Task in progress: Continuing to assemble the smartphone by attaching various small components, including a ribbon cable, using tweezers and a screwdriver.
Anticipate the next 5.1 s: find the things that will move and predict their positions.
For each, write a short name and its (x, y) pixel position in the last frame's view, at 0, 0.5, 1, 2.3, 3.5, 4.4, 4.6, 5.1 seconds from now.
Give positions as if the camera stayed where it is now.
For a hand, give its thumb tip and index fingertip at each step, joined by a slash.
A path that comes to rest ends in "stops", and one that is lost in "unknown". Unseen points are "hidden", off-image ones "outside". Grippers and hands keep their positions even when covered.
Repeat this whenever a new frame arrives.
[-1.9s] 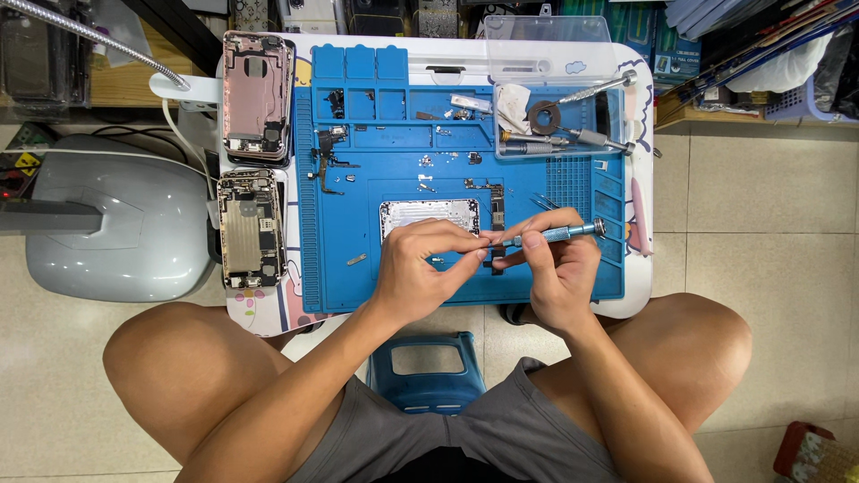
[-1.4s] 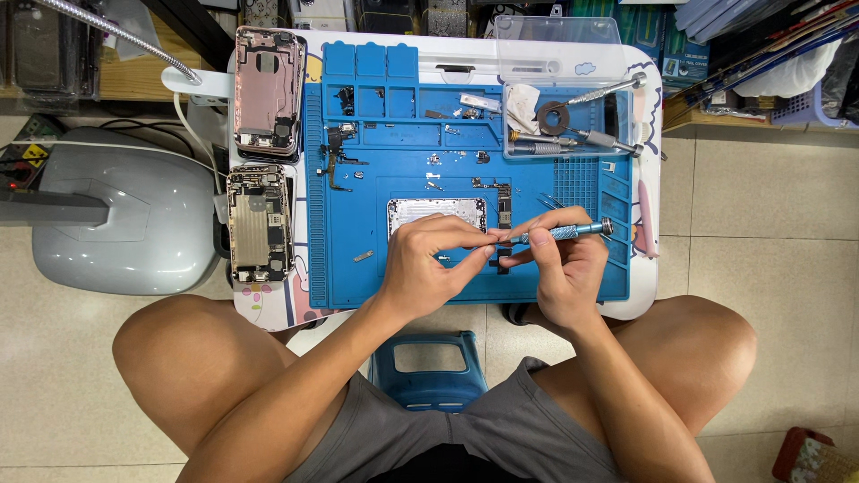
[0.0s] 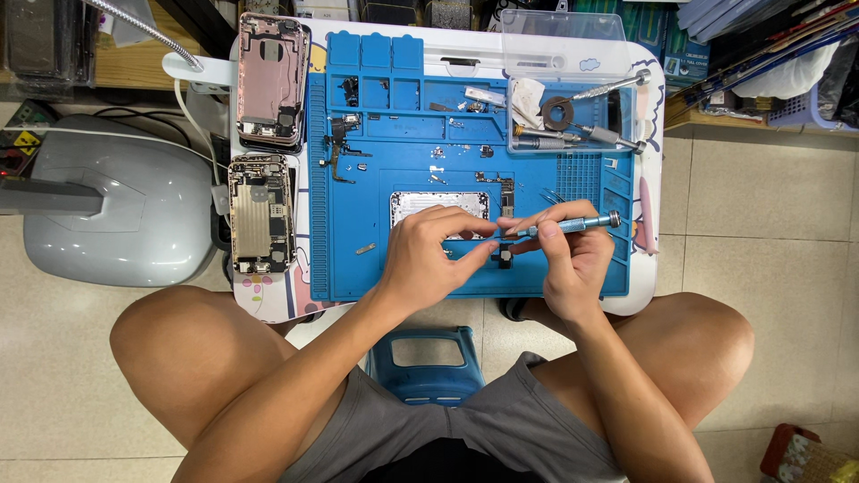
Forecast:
blue precision screwdriver: (566, 225) (532, 223) (523, 228) (521, 224) (517, 224) stops
left hand: (487, 241)/(493, 234) (475, 251)/(473, 231) (474, 245)/(473, 226) (471, 244)/(473, 226) (473, 234)/(472, 227) (480, 220)/(484, 206) stops
right hand: (544, 220)/(539, 224) (514, 217)/(517, 221) (502, 223)/(506, 225) (500, 219)/(505, 221) (498, 220)/(502, 221) (494, 222)/(499, 224) (495, 222)/(499, 224) (494, 223)/(499, 207)

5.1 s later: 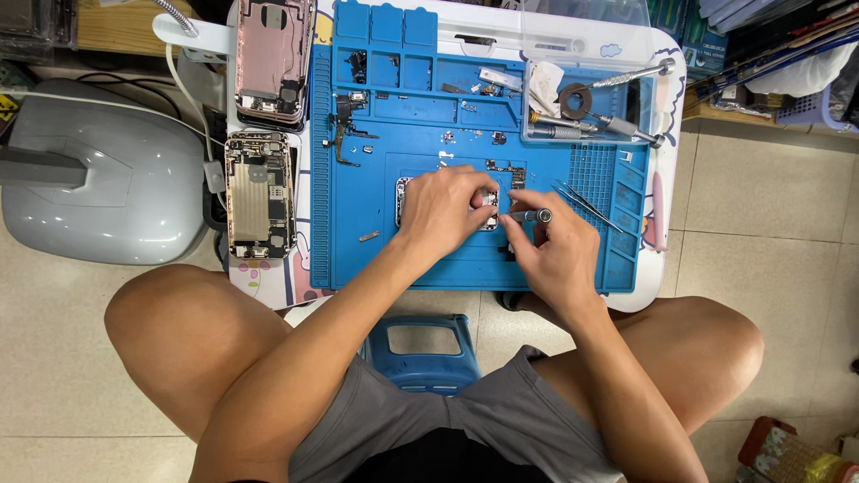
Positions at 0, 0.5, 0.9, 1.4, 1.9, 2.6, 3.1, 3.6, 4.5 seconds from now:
right hand: (507, 214)/(513, 197) (513, 215)/(514, 209) (513, 217)/(509, 210) (514, 218)/(510, 209) (513, 216)/(515, 215) (510, 218)/(516, 216) (516, 222)/(512, 214) stops

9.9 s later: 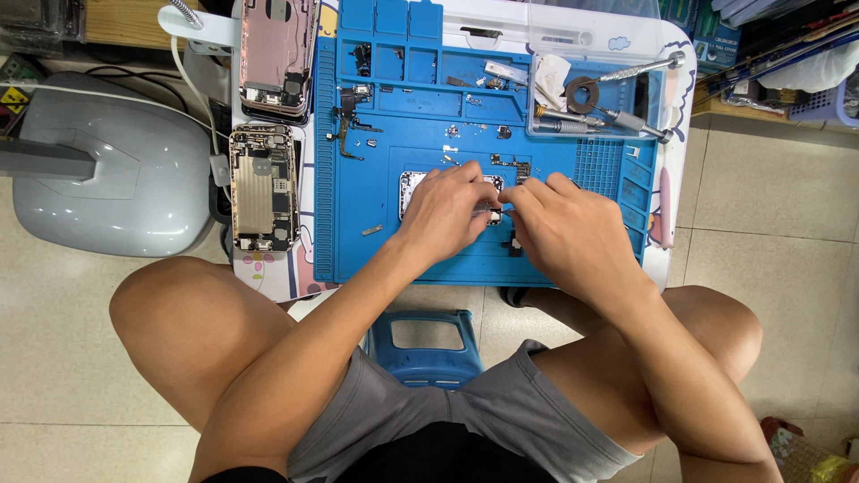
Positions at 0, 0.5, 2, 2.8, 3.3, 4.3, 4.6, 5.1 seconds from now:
blue precision screwdriver: hidden hidden hidden hidden hidden (533, 207) (543, 211) (582, 200)
right hand: (519, 209)/(519, 206) (520, 209)/(518, 205) (517, 205)/(523, 217) (518, 205)/(529, 219) (520, 206)/(530, 220) (527, 199)/(527, 198) (533, 203)/(531, 194) (574, 193)/(573, 194)

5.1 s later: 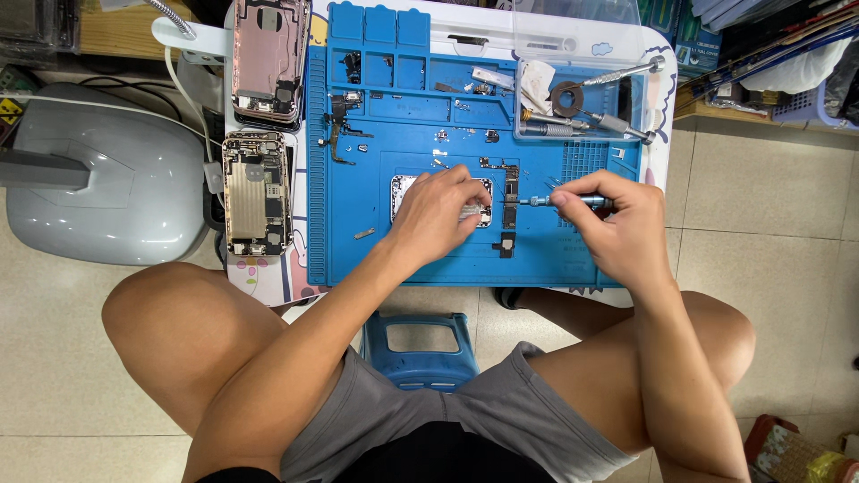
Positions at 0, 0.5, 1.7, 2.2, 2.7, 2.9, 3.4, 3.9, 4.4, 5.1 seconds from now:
blue precision screwdriver: (566, 200) (586, 206) (542, 206) (533, 201) (529, 199) (528, 198) (524, 199) (523, 200) (521, 206) (516, 209)
right hand: (558, 193)/(557, 194) (578, 194)/(571, 194) (521, 200)/(523, 209) (510, 198)/(513, 204) (505, 196)/(510, 202) (504, 196)/(510, 202) (502, 196)/(509, 202) (499, 199)/(506, 202) (498, 204)/(504, 206) (498, 206)/(504, 199)

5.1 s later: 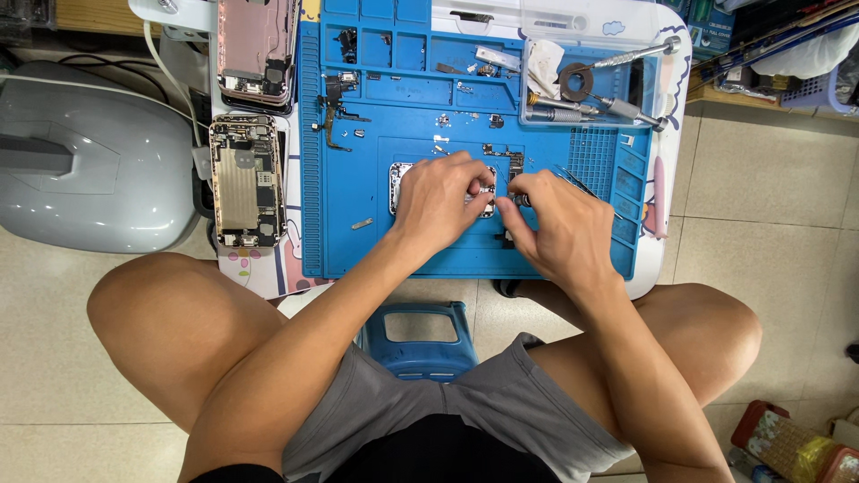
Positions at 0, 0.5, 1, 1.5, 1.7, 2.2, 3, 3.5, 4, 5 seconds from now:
right hand: (502, 197)/(509, 189) (517, 202)/(513, 195) (515, 205)/(513, 195) (515, 209)/(512, 201) (515, 209)/(511, 202) (512, 204)/(510, 198) (510, 205)/(503, 201) (514, 200)/(508, 195) stops

